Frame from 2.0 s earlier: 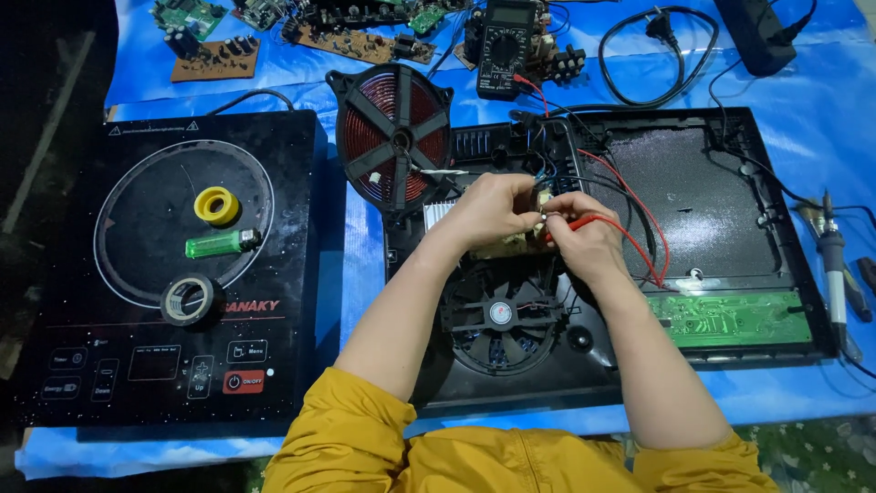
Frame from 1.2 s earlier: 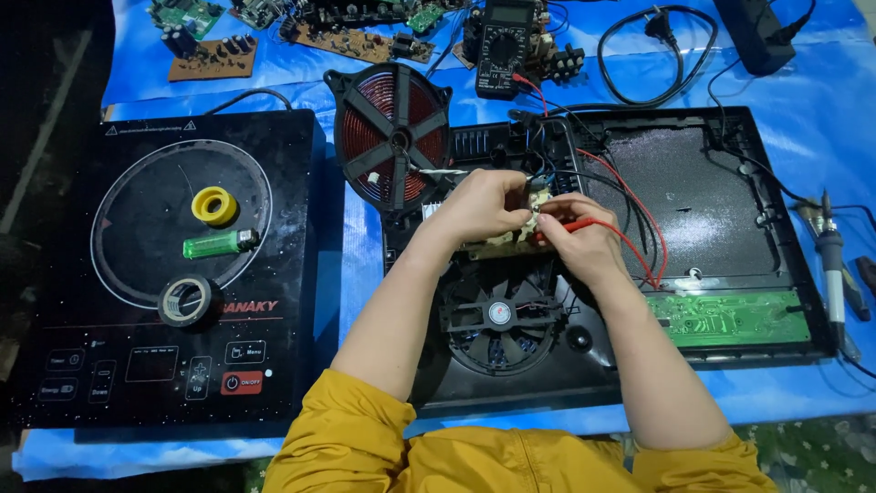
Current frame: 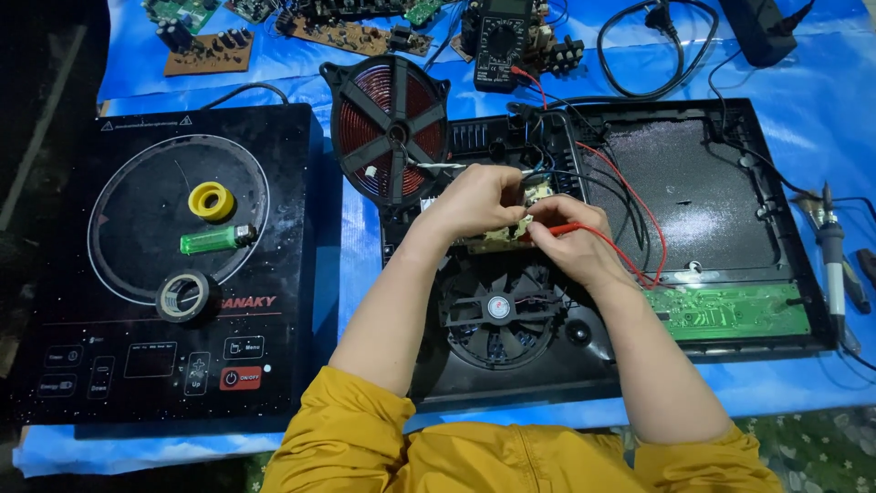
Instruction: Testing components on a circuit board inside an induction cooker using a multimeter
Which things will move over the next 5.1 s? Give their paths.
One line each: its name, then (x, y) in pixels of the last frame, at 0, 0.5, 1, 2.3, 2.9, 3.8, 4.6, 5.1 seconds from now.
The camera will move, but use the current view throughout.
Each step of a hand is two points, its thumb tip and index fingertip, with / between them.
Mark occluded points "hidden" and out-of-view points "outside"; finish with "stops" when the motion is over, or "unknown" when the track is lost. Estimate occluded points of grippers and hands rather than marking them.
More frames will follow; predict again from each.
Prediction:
red multimeter probe: (561, 229) (560, 230) (563, 231) (560, 233) (562, 238) (553, 245) (565, 233) (555, 238)
left hand: (521, 211)/(514, 206) (521, 212)/(512, 207) (522, 213)/(512, 208) (519, 212)/(510, 206) (521, 216)/(508, 209) (521, 217)/(509, 211) (522, 201)/(515, 192) (521, 194)/(522, 182)
right hand: (534, 219)/(531, 209) (533, 220)/(529, 210) (537, 222)/(531, 213) (534, 227)/(526, 216) (529, 229)/(536, 235) (521, 235)/(542, 249) (528, 223)/(547, 235) (531, 228)/(542, 235)

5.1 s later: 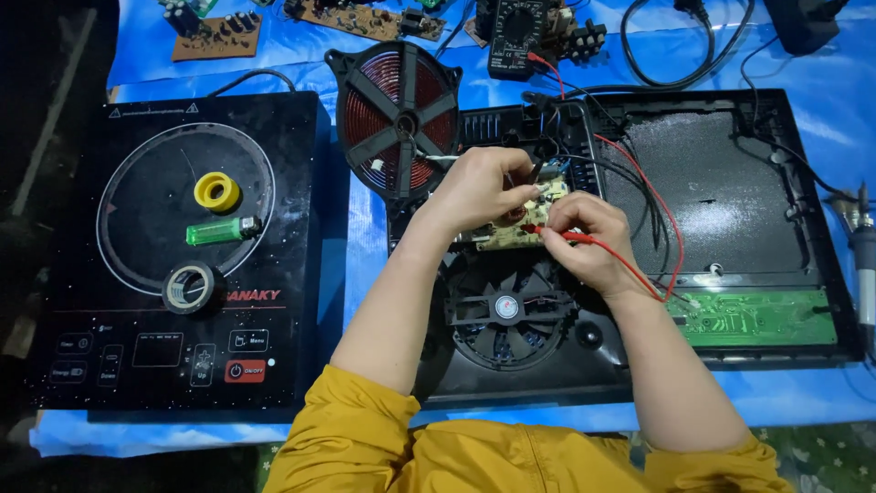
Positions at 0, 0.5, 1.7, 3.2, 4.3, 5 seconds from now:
red multimeter probe: (568, 237) (548, 237) (545, 235) (544, 233) (537, 229) (538, 227)
black multimeter probe: (539, 170) (527, 172) (532, 170) (523, 172) (512, 164) (509, 159)
left hand: (534, 190)/(535, 177) (519, 201)/(522, 178) (520, 208)/(522, 185) (513, 192)/(519, 172) (507, 181)/(516, 155) (510, 175)/(513, 157)
right hand: (543, 226)/(554, 233) (529, 238)/(537, 236) (527, 236)/(524, 231) (519, 229)/(510, 222) stops

